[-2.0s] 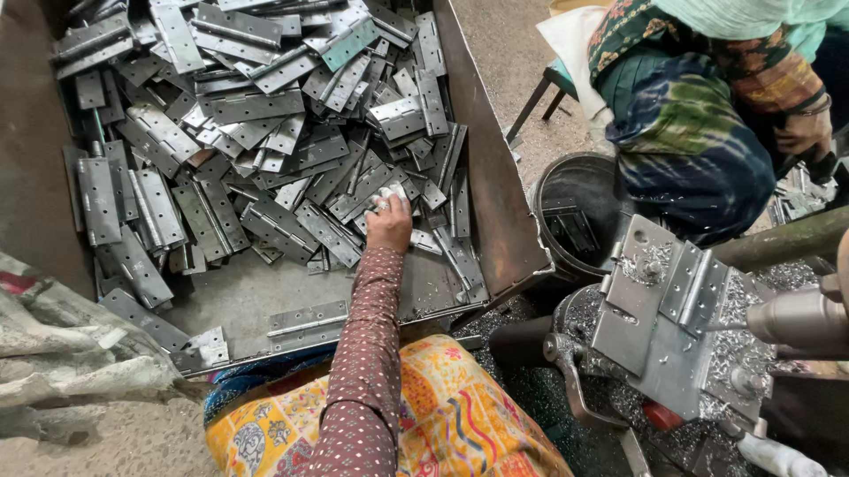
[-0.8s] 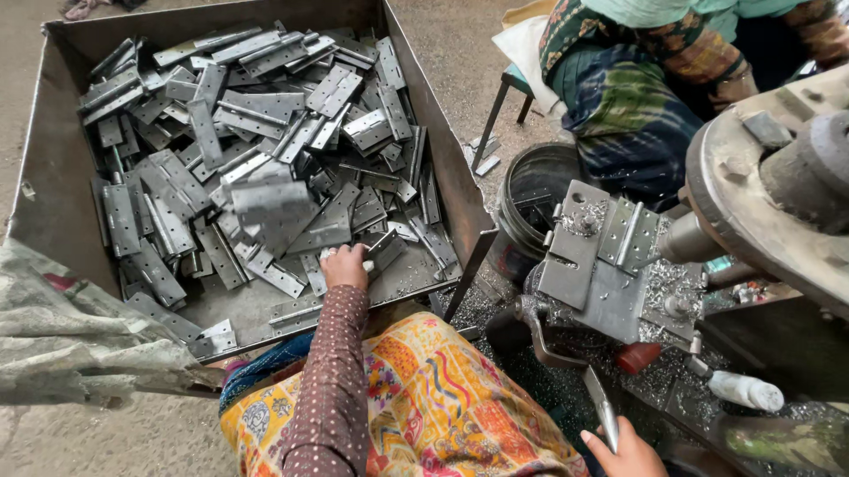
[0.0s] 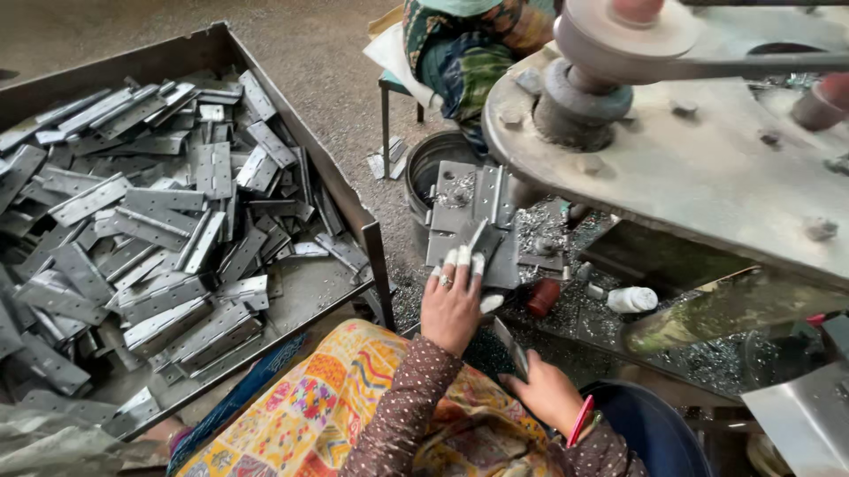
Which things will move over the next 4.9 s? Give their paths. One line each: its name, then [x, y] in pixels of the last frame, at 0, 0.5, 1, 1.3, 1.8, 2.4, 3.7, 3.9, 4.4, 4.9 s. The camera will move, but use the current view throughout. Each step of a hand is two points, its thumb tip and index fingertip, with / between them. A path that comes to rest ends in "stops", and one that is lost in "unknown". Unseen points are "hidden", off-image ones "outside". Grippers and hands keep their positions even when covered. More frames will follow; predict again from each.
metal drill press lever handle: [501, 331] [500, 333] [498, 336] [497, 341] [492, 346] [495, 344] [501, 335] stops
steel hinge: [479, 244] [493, 243] [493, 241] [496, 224] [490, 221] [497, 209] [497, 273] [475, 245] [495, 238] [491, 226]
left hand: [475, 286]/[474, 251] [495, 276]/[484, 250] [488, 270]/[482, 252] [489, 254]/[484, 236] [486, 261]/[480, 250] [492, 253]/[489, 232] [499, 287]/[502, 277] [497, 261]/[495, 244] [491, 276]/[484, 253] [487, 260]/[481, 244]
right hand: [505, 376]/[529, 363] [504, 378]/[527, 361] [503, 382]/[526, 370] [499, 379]/[517, 368] [496, 387]/[514, 370] [493, 385]/[515, 364] [516, 354]/[526, 343] [512, 362]/[524, 351] [504, 385]/[526, 359] [504, 385]/[526, 362]

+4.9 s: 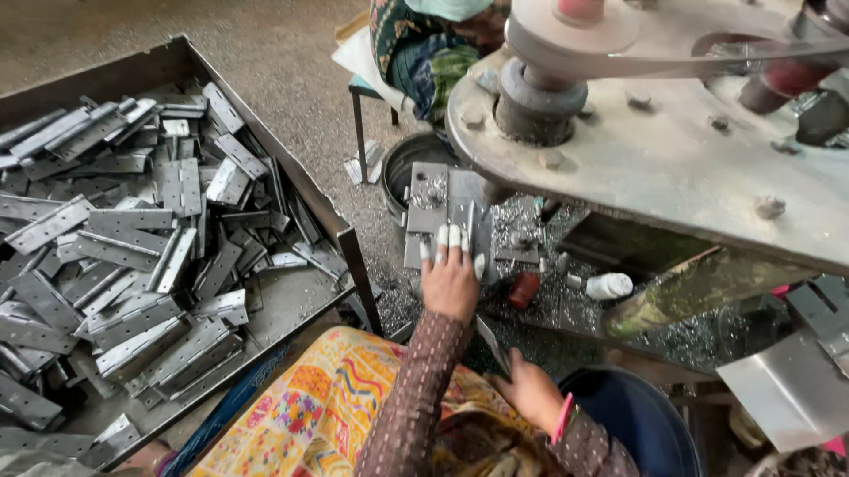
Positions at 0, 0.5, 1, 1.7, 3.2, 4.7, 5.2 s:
steel hinge: [470, 228] [472, 223] [472, 208] [469, 197] [469, 197] [463, 172] hidden
steel hinge: hidden hidden hidden hidden [470, 255] [464, 223] [468, 211]
left hand: [467, 263]/[460, 247] [469, 262]/[462, 245] [466, 257]/[462, 242] [336, 289]/[321, 275] [478, 311]/[480, 285] [463, 258]/[457, 246] [470, 252]/[463, 242]

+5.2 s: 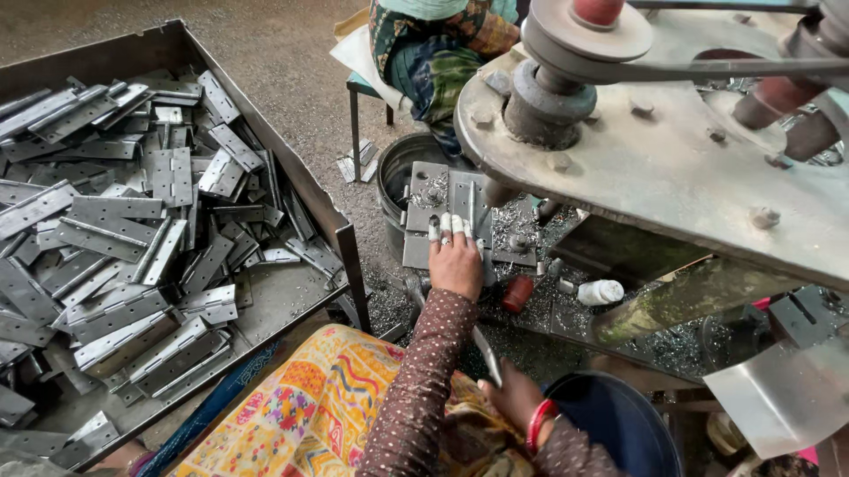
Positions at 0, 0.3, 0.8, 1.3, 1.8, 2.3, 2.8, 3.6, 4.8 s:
steel hinge: [470, 209] [474, 212] [471, 196] [487, 286] [446, 248] [475, 237] [472, 235] [471, 219] [476, 196]
left hand: [470, 250]/[463, 241] [467, 256]/[462, 246] [463, 232]/[460, 221] [472, 305]/[476, 293] [460, 271]/[448, 252] [471, 258]/[464, 239] [470, 273]/[463, 261] [466, 269]/[460, 257] [462, 261]/[462, 249]

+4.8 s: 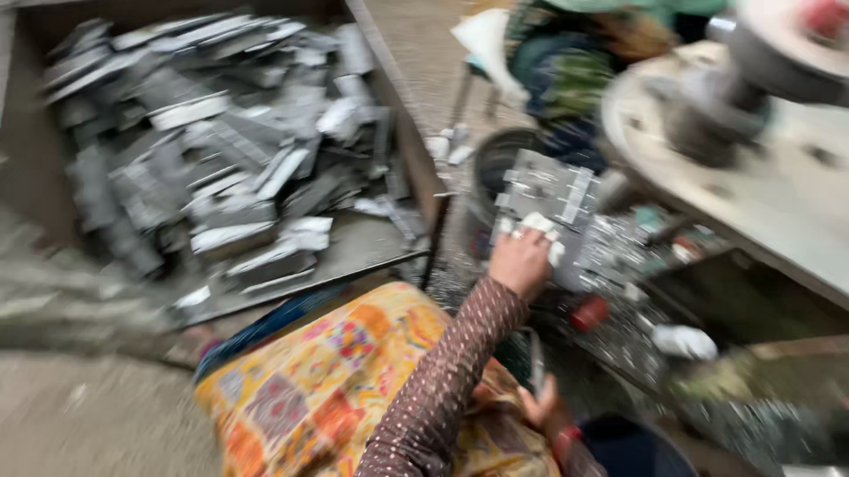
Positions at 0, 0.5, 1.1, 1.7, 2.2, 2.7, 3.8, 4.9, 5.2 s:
metal drill press lever handle: [533, 344] [551, 332] [550, 328] [555, 327] [559, 324] hidden [559, 325] [543, 323] [541, 327]
steel hinge: hidden hidden hidden hidden hidden hidden [352, 248] [348, 231] [426, 249]
left hand: [543, 256]/[546, 245] [311, 269]/[278, 246] [258, 269]/[242, 256] [265, 275]/[213, 267] [251, 267]/[196, 278] [278, 262]/[246, 252] [343, 253]/[344, 239] [329, 248]/[317, 234] [389, 265]/[382, 248]
right hand: [519, 381]/[538, 372] [538, 379]/[558, 370] [541, 370]/[557, 365] [546, 375]/[565, 372] [551, 370]/[569, 365] unknown

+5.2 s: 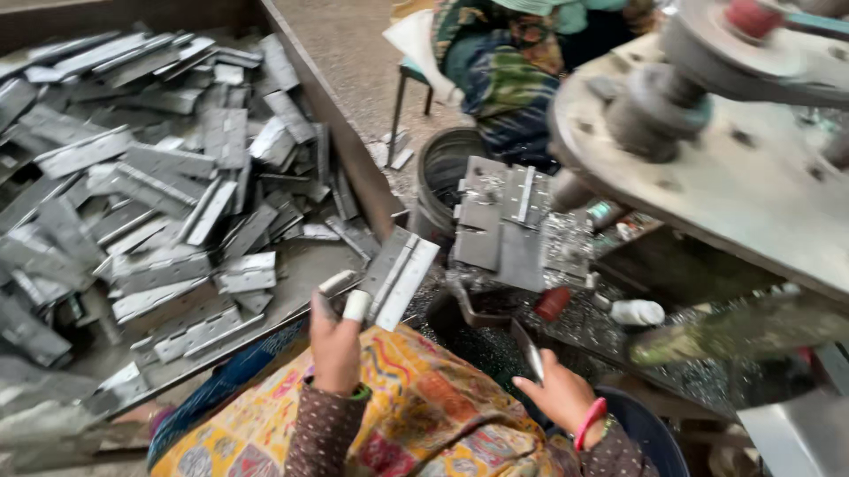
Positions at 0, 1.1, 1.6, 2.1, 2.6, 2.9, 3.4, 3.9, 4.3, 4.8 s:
metal drill press lever handle: [519, 331] [510, 346] [502, 347] [506, 339] [509, 338] [506, 344] [502, 346] [522, 337] [521, 335] [515, 339]
steel hinge: [525, 195] [534, 189] [532, 183] [530, 168] hidden hidden hidden hidden hidden hidden
steel hinge: [395, 277] [530, 241] [526, 237] [524, 218] [528, 209] [530, 209] [527, 195] [547, 285] [503, 239] [531, 240]
left hand: [359, 301]/[348, 283] [520, 269]/[514, 254] [514, 275]/[509, 264] [514, 258]/[509, 250] [520, 250]/[515, 239] [517, 257]/[513, 244] [512, 237]/[509, 225] [530, 301]/[531, 287] [523, 257]/[521, 235] [526, 277]/[518, 255]
right hand: [519, 380]/[544, 364] [508, 379]/[525, 368] [500, 384]/[519, 364] [504, 379]/[525, 362] [506, 379]/[528, 366] [504, 388]/[526, 366] [499, 388]/[521, 368] [543, 356]/[559, 340] [535, 367]/[555, 344] [515, 388]/[535, 363]

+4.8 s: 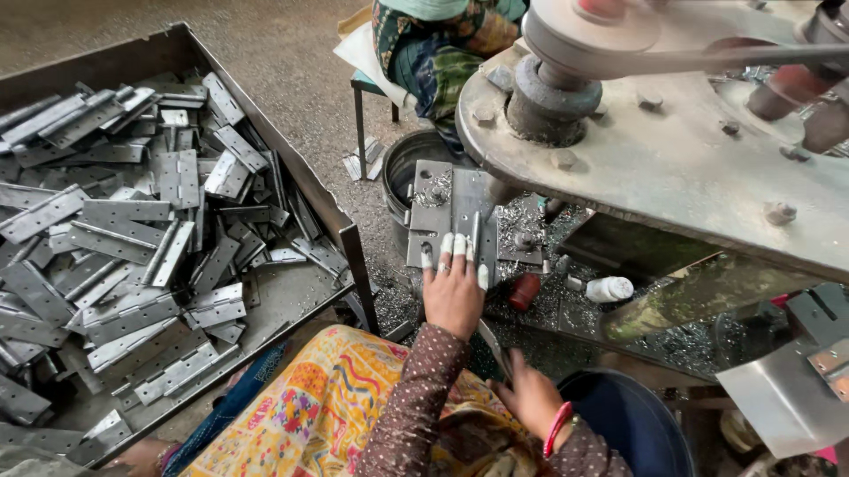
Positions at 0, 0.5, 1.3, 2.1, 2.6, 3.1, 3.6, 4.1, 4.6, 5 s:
steel hinge: [475, 238] [472, 219] [472, 207] [476, 199] [476, 199] [476, 199] [476, 199] [476, 199] [477, 187] [469, 169]
steel hinge: [216, 305] [216, 305] [216, 305] [216, 305] [205, 321] [203, 314] [384, 264] [480, 256] [480, 242] [473, 221]
left hand: [477, 276]/[467, 255] [467, 256]/[462, 242] [470, 258]/[465, 241] [452, 270]/[445, 252] [264, 308]/[230, 296] [226, 305]/[209, 293] [354, 284]/[335, 259] [473, 296]/[465, 268] [476, 283]/[466, 268] [472, 261]/[466, 250]
right hand: [494, 386]/[512, 357] [495, 383]/[518, 356] [483, 391]/[504, 364] [488, 393]/[507, 373] [500, 379]/[516, 363] [498, 387]/[516, 368] [498, 387]/[518, 374] [494, 385]/[518, 367] [487, 396]/[508, 371] [489, 389]/[507, 370]

